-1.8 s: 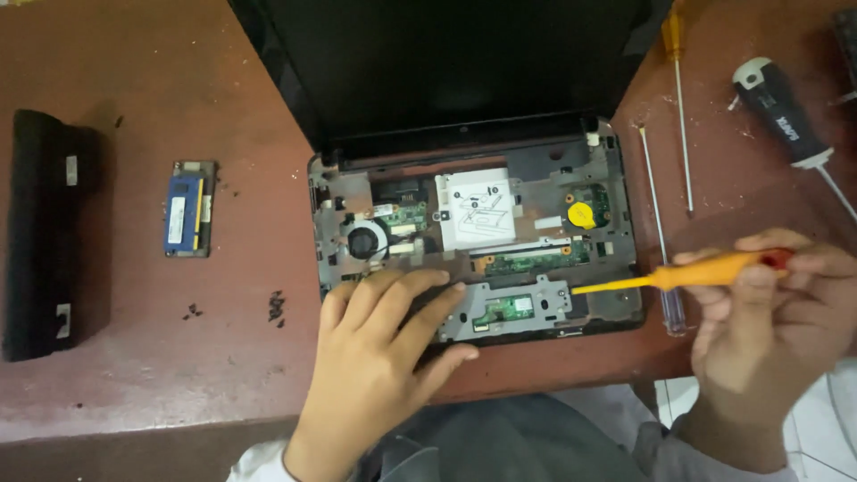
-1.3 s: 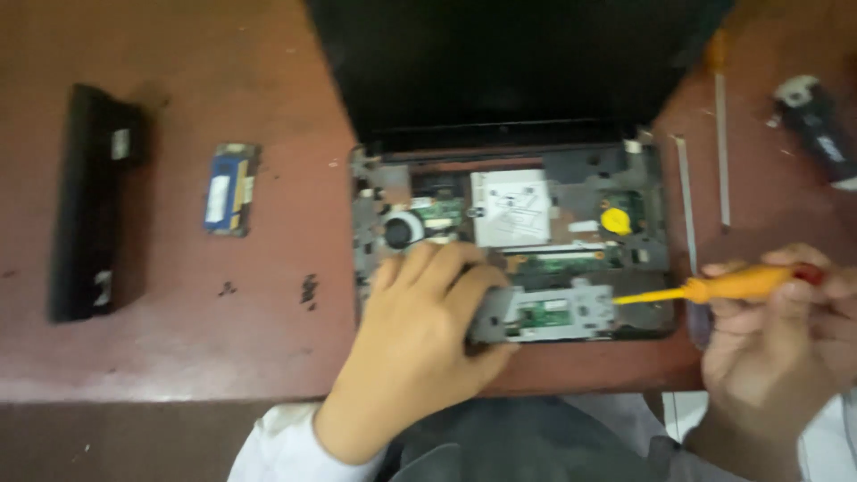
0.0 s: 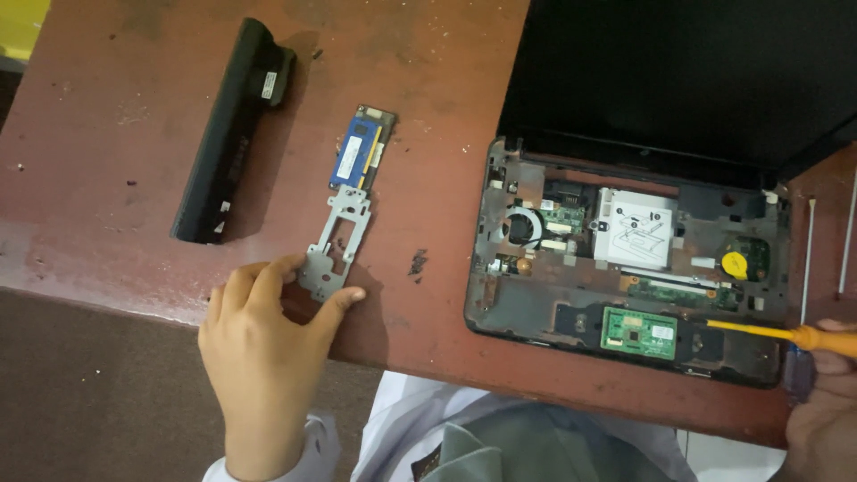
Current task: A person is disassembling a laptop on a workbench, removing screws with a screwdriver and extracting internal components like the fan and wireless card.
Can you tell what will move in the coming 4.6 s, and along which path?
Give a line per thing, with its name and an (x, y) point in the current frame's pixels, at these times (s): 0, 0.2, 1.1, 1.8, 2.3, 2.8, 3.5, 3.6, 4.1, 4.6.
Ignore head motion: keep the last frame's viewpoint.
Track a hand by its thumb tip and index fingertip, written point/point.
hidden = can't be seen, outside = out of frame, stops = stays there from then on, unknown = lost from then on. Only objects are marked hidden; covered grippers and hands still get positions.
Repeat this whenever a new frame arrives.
yellow screwdriver with red cap: (810, 339) (806, 337) (801, 335) (801, 336) (807, 359) (833, 368) outside outside hidden hidden
silver metal touchpad bracket: (336, 242) (337, 244) (328, 250) (333, 249) (359, 246) stops
black laptop palmrest cover: (629, 270) (629, 270) (629, 270) (629, 270) (629, 270) (629, 270) (696, 298) (739, 322) outside outside
left hand: (355, 290)/(297, 265) (341, 283)/(300, 259) (332, 286)/(291, 273) (337, 285)/(299, 271) (515, 342)/(473, 262) (582, 357)/(588, 251) (722, 412)/(660, 352) (793, 447)/(723, 374) (759, 427)/(822, 309) (523, 327)/(495, 221)
right hand: outside/(827, 326) outside/(826, 324) (854, 347)/(823, 322) outside/(832, 322) outside outside (751, 424)/(823, 357) (754, 443)/(830, 372) outside unknown

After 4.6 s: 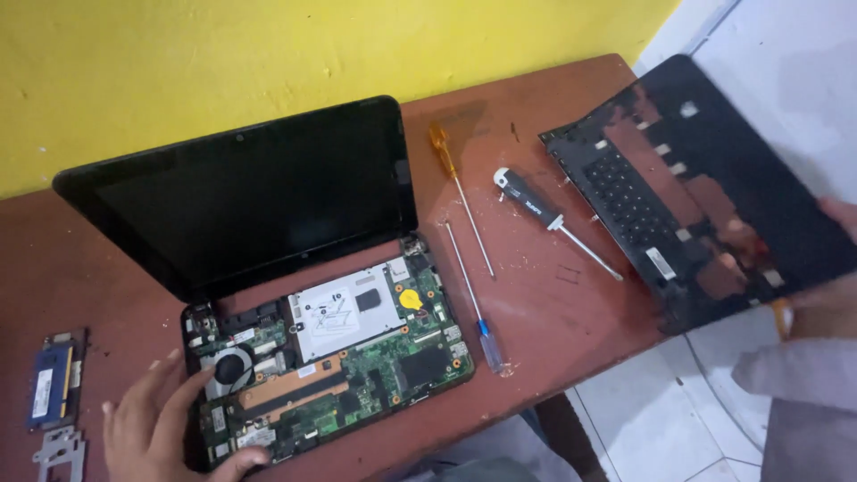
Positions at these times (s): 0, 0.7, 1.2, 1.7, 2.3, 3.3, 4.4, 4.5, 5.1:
yellow screwdriver with red cap: hidden (785, 278) (689, 294) (605, 308) (425, 345) (444, 348) (312, 382) (301, 384) (335, 347)
black laptop palmrest cover: (673, 210) (620, 199) (620, 199) hidden hidden hidden hidden hidden hidden
left hand: (275, 445)/(206, 371) (277, 435)/(221, 363) (296, 451)/(240, 366) (244, 424)/(227, 393) (253, 427)/(242, 409) (228, 412)/(238, 403) (240, 449)/(196, 408) (254, 446)/(197, 407) (244, 447)/(197, 415)

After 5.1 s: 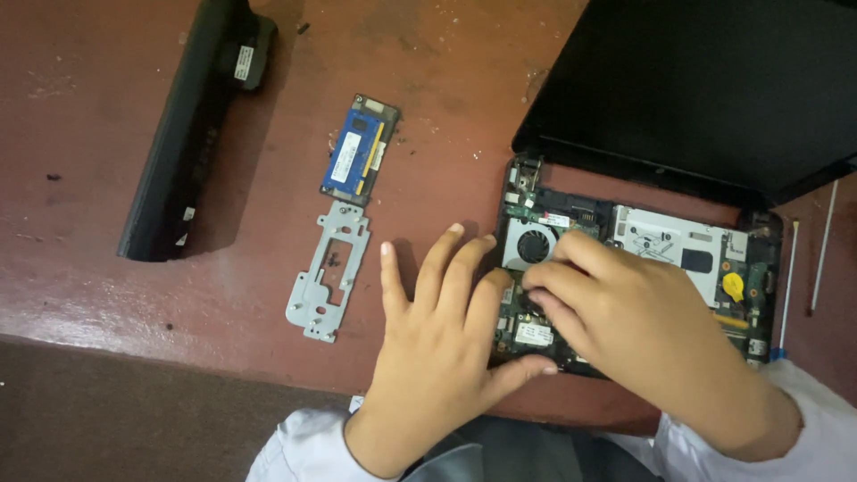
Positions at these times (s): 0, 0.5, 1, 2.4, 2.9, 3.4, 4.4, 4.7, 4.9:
yellow screwdriver with red cap: (723, 319) hidden hidden (641, 261) (692, 254) (757, 244) (634, 184) (629, 163) (623, 178)
left hand: (559, 359)/(499, 288) (556, 361)/(502, 289) (557, 357)/(500, 286) (562, 367)/(513, 289) (559, 378)/(543, 303) (570, 379)/(534, 260) (577, 360)/(524, 249) stops
right hand: (540, 296)/(541, 289) (548, 319)/(536, 307) (554, 322)/(556, 320) (599, 305)/(596, 296) unknown

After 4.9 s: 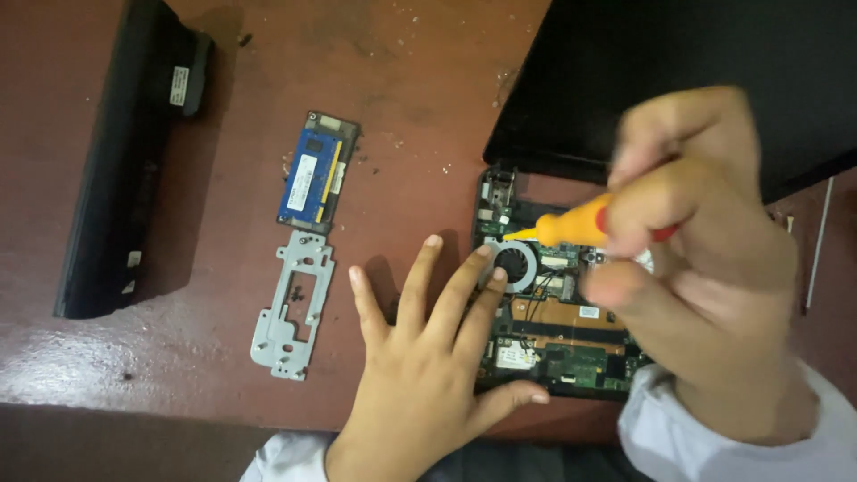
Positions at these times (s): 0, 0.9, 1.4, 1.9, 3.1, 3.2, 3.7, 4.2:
yellow screwdriver with red cap: (583, 225) (581, 219) (582, 205) (595, 217) (596, 199) (594, 207) (599, 210) (608, 225)
left hand: (556, 397)/(496, 277) (554, 392)/(498, 276) (550, 388)/(498, 275) (550, 387)/(499, 276) (552, 385)/(501, 274) (553, 384)/(501, 275) (546, 369)/(499, 273) (541, 369)/(496, 277)
right hand: (578, 255)/(611, 236) (590, 225)/(615, 224) (612, 211)/(637, 162) (645, 220)/(627, 197) (643, 204)/(637, 170) (645, 220)/(642, 194) (605, 266)/(656, 201) (628, 243)/(638, 212)

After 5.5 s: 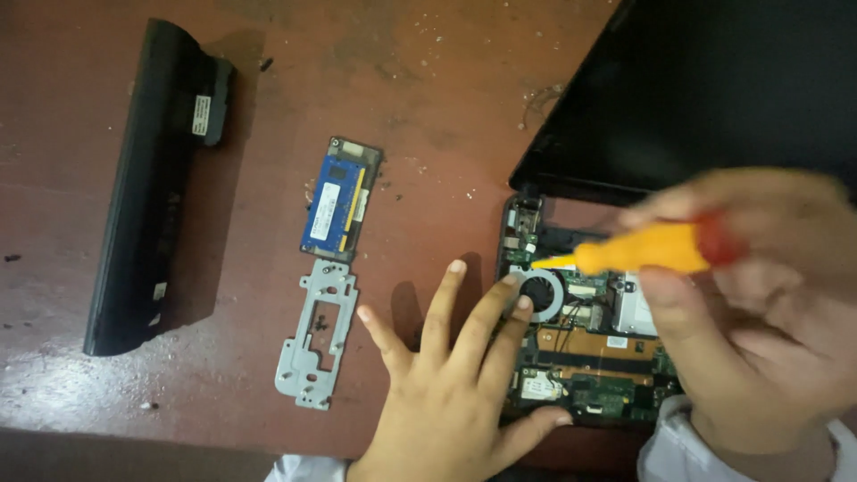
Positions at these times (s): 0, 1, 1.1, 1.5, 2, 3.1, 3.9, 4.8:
yellow screwdriver with red cap: (636, 250) (729, 336) (704, 336) (684, 326) (694, 322) (664, 340) (664, 340) (681, 342)
right hand: (654, 256)/(671, 217) (767, 333)/(815, 302) (731, 343)/(792, 314) (707, 336)/(765, 306) (713, 328)/(778, 300) (662, 363)/(729, 373) (710, 360)/(709, 342) (729, 363)/(724, 334)

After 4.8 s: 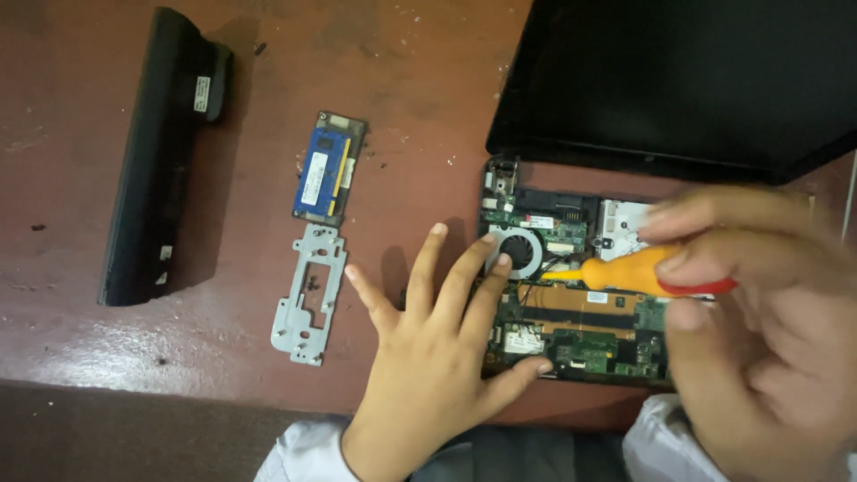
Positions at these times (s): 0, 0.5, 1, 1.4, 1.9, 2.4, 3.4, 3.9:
yellow screwdriver with red cap: (633, 272) (629, 265) (632, 268) (635, 266) (635, 269) (633, 276) (630, 286) (667, 248)
right hand: (677, 286)/(671, 260) (648, 266)/(665, 250) (686, 282)/(647, 226) (680, 278)/(667, 235) (696, 270)/(671, 249) (697, 279)/(664, 255) (519, 290)/(529, 282) (528, 268)/(545, 281)

